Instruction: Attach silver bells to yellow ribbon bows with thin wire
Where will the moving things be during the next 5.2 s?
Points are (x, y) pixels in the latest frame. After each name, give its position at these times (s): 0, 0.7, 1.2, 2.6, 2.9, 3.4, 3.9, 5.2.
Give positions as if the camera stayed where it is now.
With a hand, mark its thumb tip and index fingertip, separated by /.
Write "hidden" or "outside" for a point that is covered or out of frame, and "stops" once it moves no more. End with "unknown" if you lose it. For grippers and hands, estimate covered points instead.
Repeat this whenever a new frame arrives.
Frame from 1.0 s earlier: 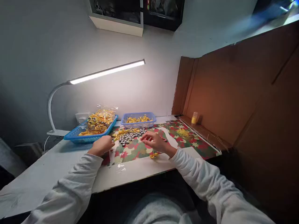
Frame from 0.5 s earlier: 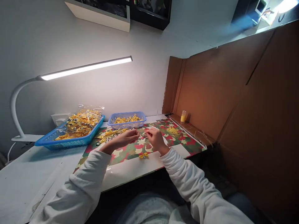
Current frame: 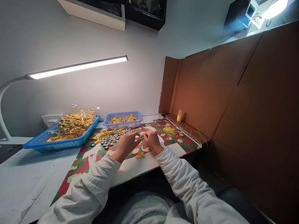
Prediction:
left hand: (140, 138)/(139, 137) (137, 136)/(136, 140) (143, 141)/(138, 143) (142, 139)/(138, 139) (141, 139)/(138, 139) (141, 138)/(138, 138) (141, 138)/(138, 136) (140, 138)/(140, 138)
right hand: (145, 134)/(144, 137) (147, 135)/(143, 137) (139, 136)/(140, 137) (138, 139)/(140, 139) (138, 139)/(140, 139) (139, 138)/(141, 139) (139, 138)/(139, 139) (141, 135)/(140, 137)

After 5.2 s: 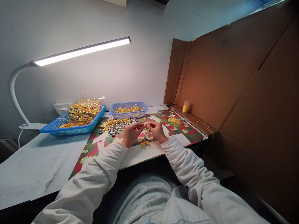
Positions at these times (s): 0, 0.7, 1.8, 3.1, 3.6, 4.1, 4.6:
yellow ribbon bow: (145, 144) (145, 144) (145, 144) (145, 144) (147, 143) (143, 134) (144, 132)
thin wire: (145, 128) (145, 127) (145, 126) (146, 127) (146, 134) (145, 133) (145, 130)
left hand: (145, 127)/(145, 127) (145, 126)/(145, 127) (144, 126)/(144, 127) (147, 128)/(146, 128) (146, 145)/(144, 143) (147, 138)/(143, 137) (147, 135)/(143, 133)
right hand: (146, 124)/(144, 126) (146, 124)/(144, 126) (147, 125)/(147, 127) (147, 127)/(148, 130) (146, 133)/(147, 135) (146, 134)/(148, 135) (145, 132)/(146, 133)

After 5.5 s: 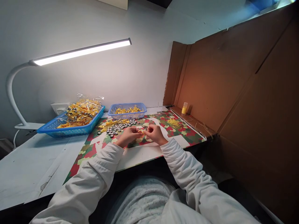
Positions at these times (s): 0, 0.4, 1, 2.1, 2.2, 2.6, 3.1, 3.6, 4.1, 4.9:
yellow ribbon bow: (142, 133) (140, 133) (141, 132) (139, 130) (139, 130) (139, 130) (135, 123) (135, 121) (142, 126) (142, 129)
thin wire: (143, 131) (142, 132) (142, 131) (149, 116) (149, 116) (146, 118) (151, 133) (155, 128) (146, 127) (146, 129)
left hand: (144, 134)/(140, 135) (143, 137)/(140, 137) (143, 136)/(140, 136) (139, 134)/(140, 136) (138, 133)/(140, 134) (139, 133)/(142, 131) (137, 125)/(136, 122) (136, 124)/(136, 120) (140, 128)/(141, 124) (141, 130)/(139, 128)
right hand: (143, 131)/(148, 134) (141, 133)/(142, 136) (141, 132)/(144, 134) (163, 99)/(164, 103) (164, 99)/(165, 104) (161, 105)/(164, 111) (173, 129)/(172, 133) (169, 129)/(171, 131) (149, 128)/(147, 129) (149, 133)/(146, 133)

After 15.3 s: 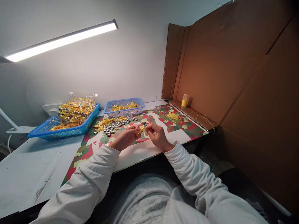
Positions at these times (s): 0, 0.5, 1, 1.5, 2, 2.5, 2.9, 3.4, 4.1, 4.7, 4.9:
thin wire: (144, 128) (145, 128) (145, 128) (144, 128) (144, 127) (144, 128) (144, 128) (142, 128) (155, 122) (164, 119) (154, 123)
right hand: (147, 130)/(145, 132) (147, 129)/(146, 132) (148, 129)/(146, 133) (147, 129)/(145, 132) (145, 130)/(144, 132) (145, 131)/(144, 132) (145, 130)/(145, 131) (143, 130)/(141, 128) (175, 110)/(171, 112) (204, 100)/(197, 101) (170, 115)/(166, 116)

